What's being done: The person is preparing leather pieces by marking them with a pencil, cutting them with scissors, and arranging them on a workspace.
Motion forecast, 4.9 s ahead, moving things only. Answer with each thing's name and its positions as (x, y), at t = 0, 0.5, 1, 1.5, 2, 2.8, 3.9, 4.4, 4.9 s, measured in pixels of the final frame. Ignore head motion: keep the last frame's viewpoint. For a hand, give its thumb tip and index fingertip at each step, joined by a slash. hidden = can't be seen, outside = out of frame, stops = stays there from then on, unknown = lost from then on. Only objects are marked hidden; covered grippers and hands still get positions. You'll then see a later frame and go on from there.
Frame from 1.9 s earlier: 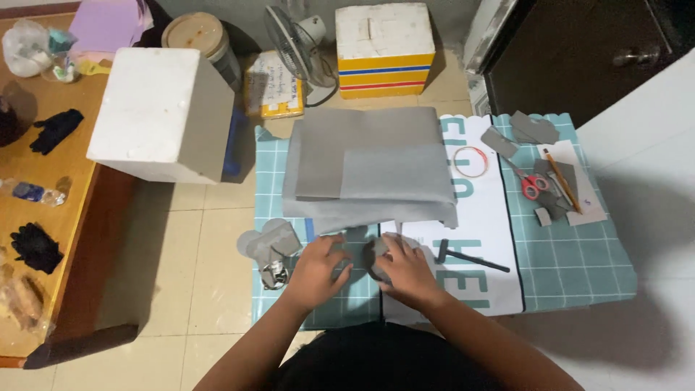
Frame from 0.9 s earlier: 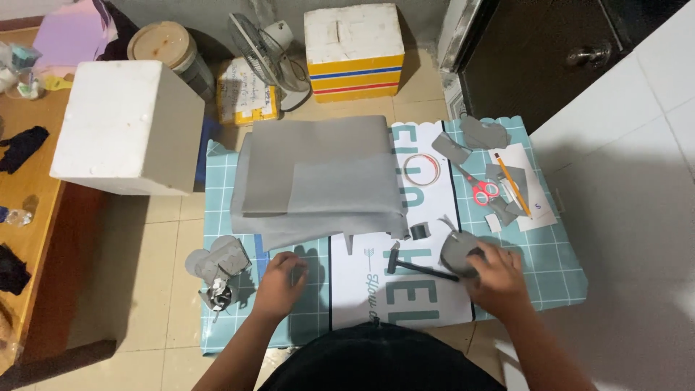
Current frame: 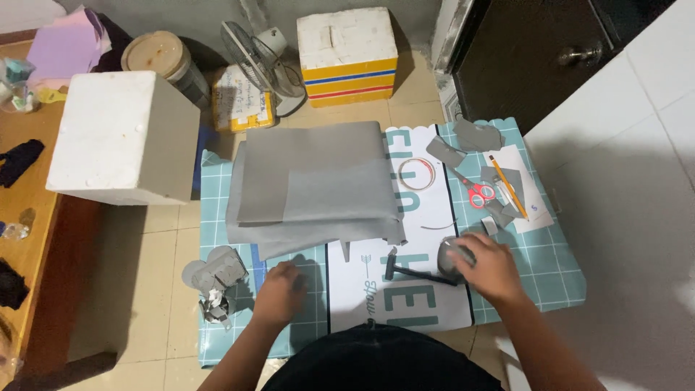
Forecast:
left hand: (303, 285)/(302, 280) (304, 293)/(304, 284) (304, 286)/(300, 277) (302, 292)/(302, 278) (299, 291)/(298, 281) (299, 293)/(296, 283) (200, 307)/(203, 286) (212, 308)/(208, 322) (216, 299)/(212, 284)
right hand: (452, 254)/(455, 241) (428, 227)/(437, 228) (412, 257)/(419, 254) (388, 254)/(414, 242) (397, 251)/(405, 252) (439, 255)/(443, 258) (401, 255)/(399, 262) (405, 258)/(405, 261) (452, 261)/(454, 267)

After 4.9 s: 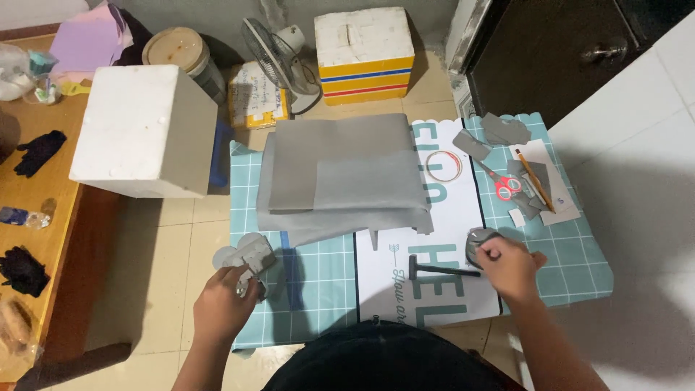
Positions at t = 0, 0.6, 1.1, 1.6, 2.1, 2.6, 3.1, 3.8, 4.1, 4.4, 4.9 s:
small gray leather pouch with strap: (481, 247) (488, 250) (487, 250) (547, 249) stops
large folded gray leather sheet: (342, 176) (342, 176) (342, 176) (342, 176) (341, 176) (343, 177) (350, 162) (435, 172) (441, 176) (432, 167) (393, 167)
black hammer: (440, 269) (440, 269) (440, 269) (440, 269) (440, 269) (427, 269) (492, 184) hidden hidden hidden hidden
left hand: (252, 282)/(247, 268) (278, 260)/(273, 250) (285, 259)/(280, 250) (286, 252)/(282, 241) (279, 213)/(258, 206) (291, 202)/(261, 207) (348, 161)/(348, 141) (572, 211)/(582, 182) (552, 219)/(567, 200) (533, 217)/(562, 199) (499, 201)/(496, 195)
right hand: (482, 251)/(483, 258) (512, 264)/(509, 263) (505, 264)/(504, 260) (576, 263)/(582, 263) (400, 234)/(399, 207) (434, 281)/(433, 268) (474, 189)/(473, 194) (526, 180)/(525, 152) (555, 207)/(566, 153) (566, 206)/(554, 160) (466, 182)/(450, 159)

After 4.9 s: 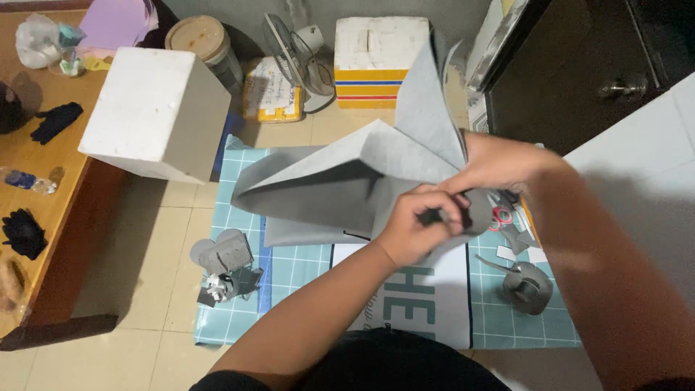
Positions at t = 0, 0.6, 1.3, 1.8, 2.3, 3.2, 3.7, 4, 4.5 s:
large folded gray leather sheet: (375, 179) (367, 185) (330, 187) (334, 186) (334, 188) (348, 94) (347, 185) (310, 174) (295, 147)
black hammer: hidden (456, 224) (402, 219) (415, 265) (415, 273) (415, 273) (415, 273) (415, 273) (427, 255)
left hand: (464, 231)/(462, 225) (263, 211)/(238, 194) (255, 192)/(236, 192) (274, 193)/(248, 194) (268, 199)/(243, 189) (169, 112)/(110, 44) (268, 159)/(279, 125) (230, 155)/(227, 127) (212, 137)/(189, 95)
right hand: (436, 206)/(425, 180) (430, 208)/(430, 179) (406, 232)/(407, 227) (414, 238)/(426, 235) (384, 205)/(404, 203) (454, 88)/(427, 48) (432, 98)/(404, 38) (490, 93)/(537, 30) (427, 266)/(437, 267)

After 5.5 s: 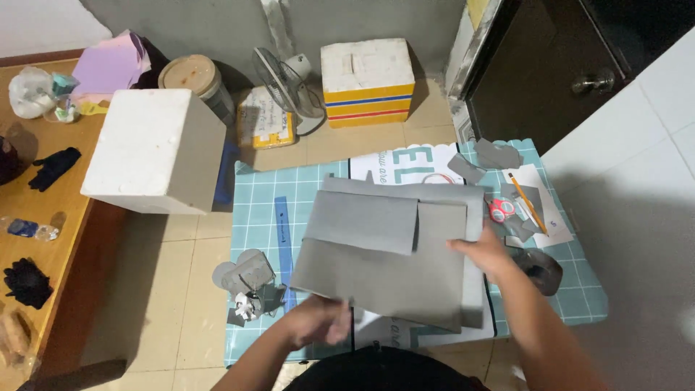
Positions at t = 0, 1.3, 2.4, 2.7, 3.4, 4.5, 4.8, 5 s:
large folded gray leather sheet: (391, 250) (381, 263) (381, 263) (381, 263) (381, 263) (378, 268) stops
left hand: (352, 309)/(350, 317) (344, 309)/(345, 269) (287, 256)/(279, 254) (282, 261)/(280, 256) (315, 258)/(291, 244) (317, 271)/(310, 254) (321, 274)/(313, 258) (328, 279)/(317, 259)
right hand: (448, 245)/(463, 224) (491, 256)/(486, 252) (399, 292)/(396, 259) (400, 288)/(398, 254) (412, 284)/(408, 250) (380, 246)/(370, 195) (311, 237)/(337, 239) (287, 243)/(324, 227)

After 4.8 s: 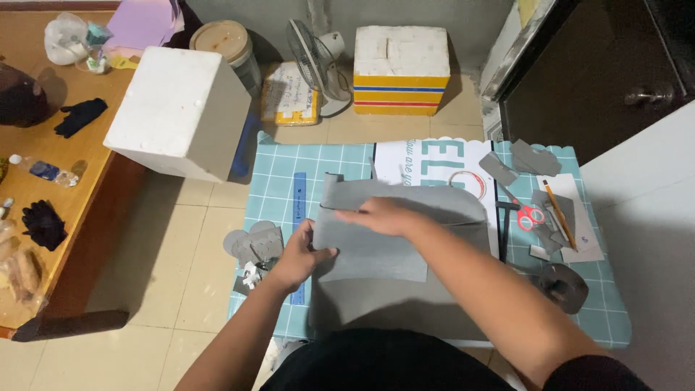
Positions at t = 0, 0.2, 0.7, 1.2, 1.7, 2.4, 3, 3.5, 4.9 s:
large folded gray leather sheet: (396, 258) (396, 261) (431, 254) (434, 254) (383, 214) (378, 235) (383, 238) (381, 234) (381, 229)
left hand: (337, 255)/(330, 237) (343, 260)/(335, 239) (316, 256)/(335, 287) (351, 221)/(378, 237) (297, 144)/(258, 118) (315, 178)/(280, 161) (366, 228)/(354, 200) (371, 225)/(355, 190) (299, 233)/(296, 225)
right hand: (333, 213)/(357, 221) (308, 216)/(346, 207) (435, 197)/(464, 212) (478, 246)/(458, 264) (482, 218)/(461, 207) (457, 225)/(460, 246) (454, 251)/(454, 260) (449, 263)/(463, 276) (351, 284)/(365, 229)

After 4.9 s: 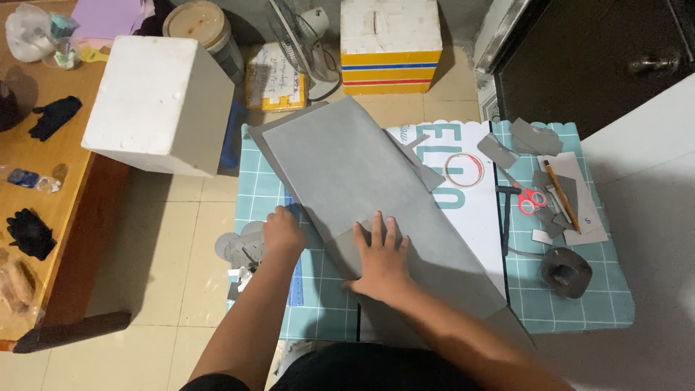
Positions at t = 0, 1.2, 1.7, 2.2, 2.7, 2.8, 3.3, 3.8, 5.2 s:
blue plastic ruler: (295, 266) (295, 266) (295, 266) (295, 266) (292, 254) (286, 206) (293, 234) (267, 222) (373, 210)
left hand: (291, 231)/(287, 223) (294, 220)/(289, 201) (301, 223)/(285, 207) (301, 222)/(280, 210) (292, 208)/(273, 205) (287, 207)/(270, 204) (269, 209)/(239, 200) (244, 194)/(235, 193) (316, 176)/(298, 159)
right hand: (347, 287)/(359, 227) (454, 291)/(476, 263) (456, 292)/(474, 264) (455, 291)/(474, 262) (455, 290)/(475, 263) (456, 291)/(476, 262) (456, 291)/(476, 263) (458, 291)/(475, 262) (444, 297)/(455, 269)

